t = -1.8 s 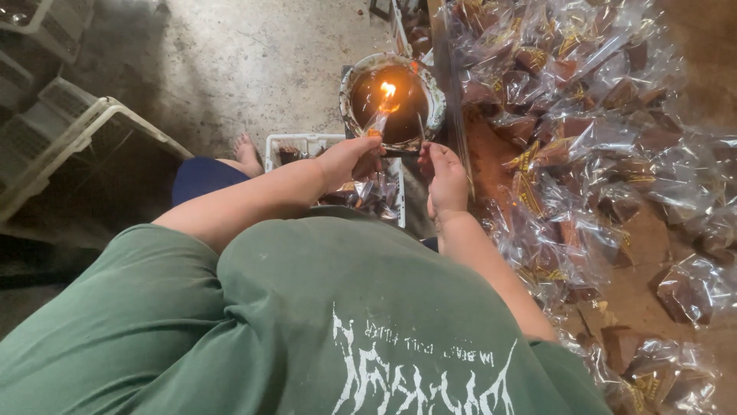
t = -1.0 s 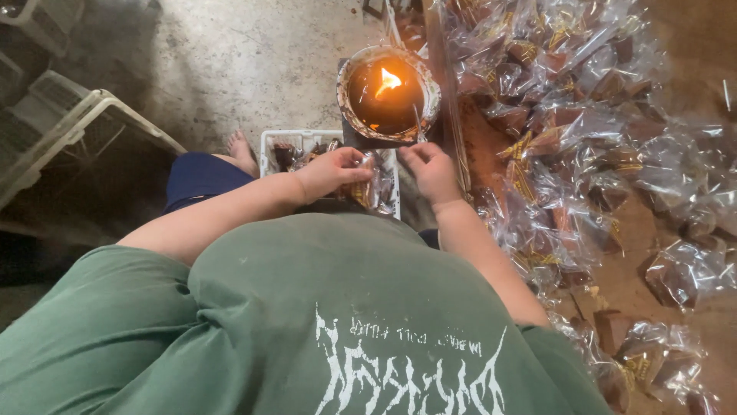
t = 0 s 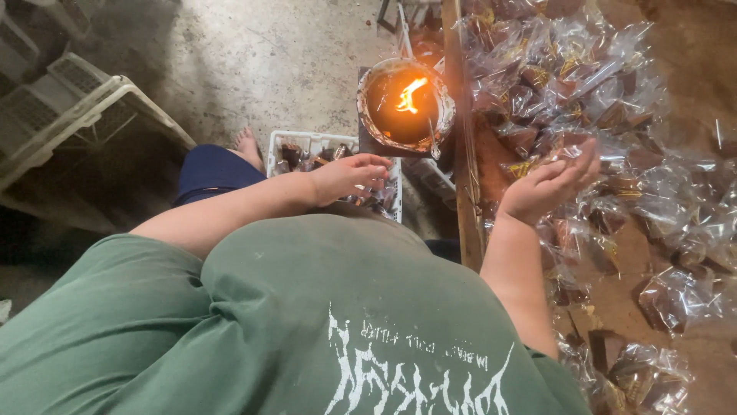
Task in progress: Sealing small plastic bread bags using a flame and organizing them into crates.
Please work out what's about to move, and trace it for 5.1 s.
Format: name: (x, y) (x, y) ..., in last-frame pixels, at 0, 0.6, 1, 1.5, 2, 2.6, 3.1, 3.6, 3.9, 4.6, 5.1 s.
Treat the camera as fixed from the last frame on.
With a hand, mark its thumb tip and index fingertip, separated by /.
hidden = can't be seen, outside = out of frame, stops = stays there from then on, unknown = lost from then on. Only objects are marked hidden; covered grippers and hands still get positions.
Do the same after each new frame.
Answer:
small clear bag of brown bread: (547, 161) (386, 181) (383, 173) (395, 170) (383, 135) (402, 174) (379, 183) hidden hidden hidden hidden
small clear bag of brown bread: (542, 169) (542, 169) (542, 169) (542, 169) (542, 169) (542, 169) (542, 169) (509, 169) (420, 153) (400, 172) (396, 169)
left hand: (384, 169)/(389, 165) (390, 186)/(391, 169) (380, 160)/(374, 157) (391, 192)/(385, 184) (389, 139)/(389, 148) (400, 190)/(401, 178) (382, 182)/(375, 172) (353, 162)/(344, 155) (372, 158)/(380, 158) (383, 172)/(378, 169) (391, 198)/(390, 175)
right hand: (566, 167)/(591, 144) (410, 168)/(432, 134) (402, 165)/(403, 167) (431, 152)/(433, 142) (457, 144)/(447, 137) (417, 155)/(411, 155) (398, 165)/(400, 169) (489, 174)/(506, 160) (412, 171)/(425, 141) (408, 163)/(407, 147) (416, 155)/(412, 163)

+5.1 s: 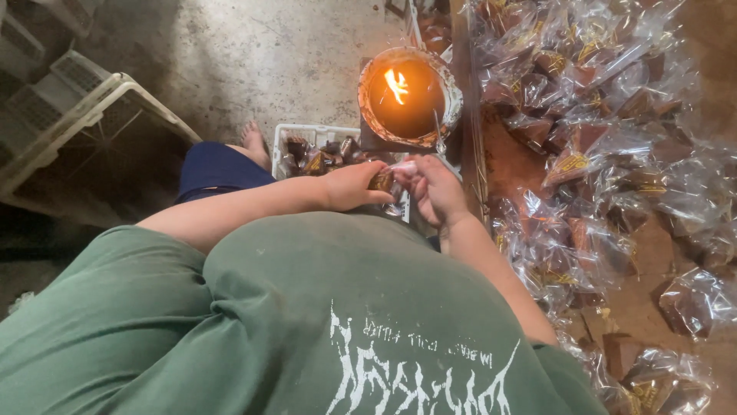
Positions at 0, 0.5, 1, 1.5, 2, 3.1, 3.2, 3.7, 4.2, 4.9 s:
small clear bag of brown bread: (386, 179) (395, 154) (389, 131) (385, 164) hidden hidden hidden hidden hidden hidden
small clear bag of brown bread: hidden hidden hidden hidden hidden (425, 171) (405, 175) (381, 170) (393, 174) (387, 133)
left hand: (393, 197)/(392, 172) (394, 171)/(392, 176) (393, 133)/(399, 154) (387, 173)/(384, 139) (321, 115)/(304, 113) (396, 171)/(398, 138) (398, 176)/(399, 157) (380, 158)/(374, 158) (395, 197)/(397, 181) (394, 135)/(394, 156)
right hand: (419, 152)/(415, 160) (452, 142)/(440, 139) (432, 147)/(426, 142) (401, 161)/(397, 173) (434, 155)/(437, 157) (468, 141)/(477, 118) (427, 165)/(436, 125) (399, 172)/(404, 170) (430, 153)/(426, 143) (456, 140)/(450, 129)

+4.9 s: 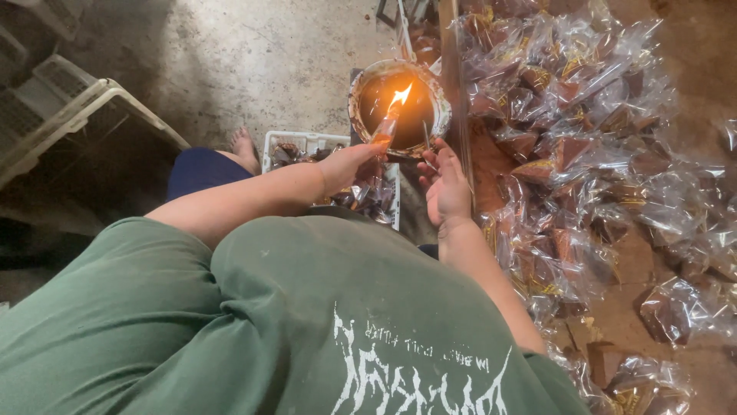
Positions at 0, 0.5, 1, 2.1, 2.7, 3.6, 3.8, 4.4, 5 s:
small clear bag of brown bread: (379, 144) (377, 168) hidden hidden hidden hidden hidden hidden hidden
small clear bag of brown bread: hidden hidden hidden (384, 179) (373, 179) (377, 155) (378, 142) (381, 168) hidden
small clear bag of brown bread: (538, 171) (538, 171) (538, 171) (538, 171) (538, 171) (538, 171) (538, 171) (538, 171) (520, 160)
left hand: (385, 146)/(385, 166) (377, 176)/(372, 146) (345, 161)/(331, 151) (366, 185)/(368, 172) (363, 169)/(361, 161) (386, 160)/(386, 171) (386, 143)/(388, 162) (379, 180)/(375, 158) (340, 157)/(328, 153)
right hand: (446, 151)/(440, 141) (395, 174)/(396, 179) (483, 171)/(499, 158) (432, 163)/(437, 146) (396, 177)/(402, 184) (449, 151)/(437, 142) (443, 155)/(433, 148) (406, 166)/(402, 171) (503, 169)/(518, 145)

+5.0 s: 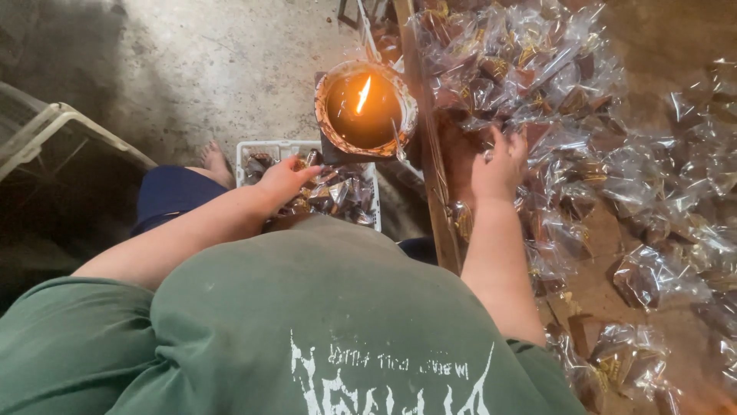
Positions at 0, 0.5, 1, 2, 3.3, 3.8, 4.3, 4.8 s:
small clear bag of brown bread: (490, 151) (477, 144) (343, 178) (351, 184) (331, 185) (347, 174) (344, 178) (349, 167)
left hand: (314, 164)/(302, 161) (346, 184)/(344, 154) (349, 186)/(347, 165) (335, 161)/(345, 147) (325, 165)/(339, 164) (336, 173)/(333, 167) (336, 170)/(332, 162) (359, 188)/(355, 177)
right hand: (474, 160)/(486, 136) (450, 149)/(471, 137) (360, 185)/(361, 169) (362, 187)/(364, 179) (347, 185)/(342, 183) (383, 165)/(388, 142) (368, 175)/(371, 177) (399, 149)/(394, 145)

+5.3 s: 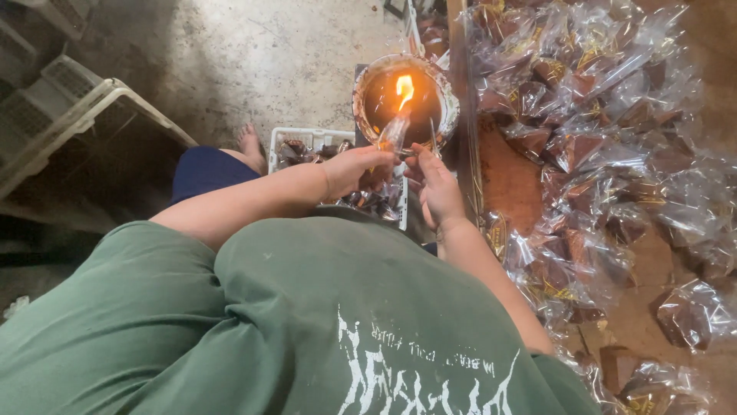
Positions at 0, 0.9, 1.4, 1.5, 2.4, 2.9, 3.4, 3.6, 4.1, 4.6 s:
small clear bag of brown bread: (578, 151) (578, 151) (578, 151) (578, 151) (578, 151) (578, 151) (578, 151) (544, 156) (552, 122) (387, 164)
thin metal spoon: (433, 135) (433, 135) (433, 135) (429, 135) (438, 114) (430, 133) (422, 141) stops
left hand: (394, 157)/(392, 163) (266, 129)/(242, 112) (224, 174)/(194, 157) (223, 172)/(193, 156) (225, 165)/(197, 146) (224, 166)/(195, 147) (226, 171)/(192, 148) (229, 171)/(195, 149) (356, 173)/(353, 113) (367, 174)/(369, 150)
right hand: (422, 152)/(416, 147) (404, 162)/(396, 180) (447, 144)/(439, 159) (442, 141)/(435, 158) (445, 133)/(436, 152) (443, 137)/(439, 151) (541, 149)/(583, 146) (514, 161)/(547, 151) (534, 137)/(540, 145) (412, 158)/(416, 153)

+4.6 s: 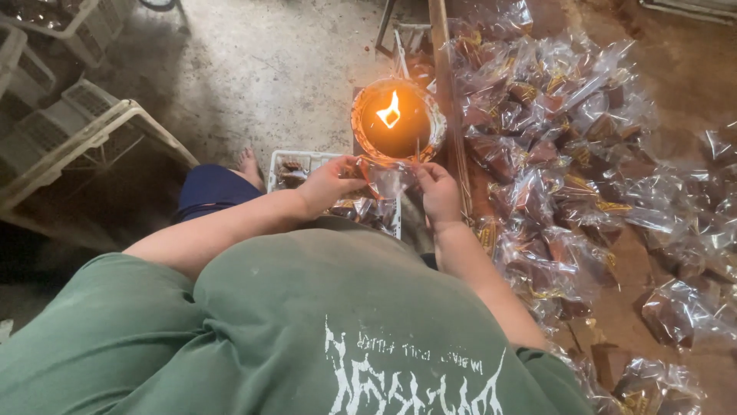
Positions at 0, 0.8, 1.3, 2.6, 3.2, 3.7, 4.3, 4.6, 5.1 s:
small clear bag of brown bread: (386, 179) (375, 197) (356, 191) (351, 191) stops
left hand: (369, 183)/(370, 162) (378, 213)/(379, 180) (358, 209)/(350, 200) (352, 212)/(351, 199) stops
right hand: (409, 169)/(413, 165) (388, 180)/(386, 188) (437, 181)/(444, 178) (458, 207)/(470, 207) (466, 219)/(475, 219) (466, 224)/(479, 229) (490, 221)/(483, 207) (493, 224)/(495, 220) (470, 225)/(481, 223)

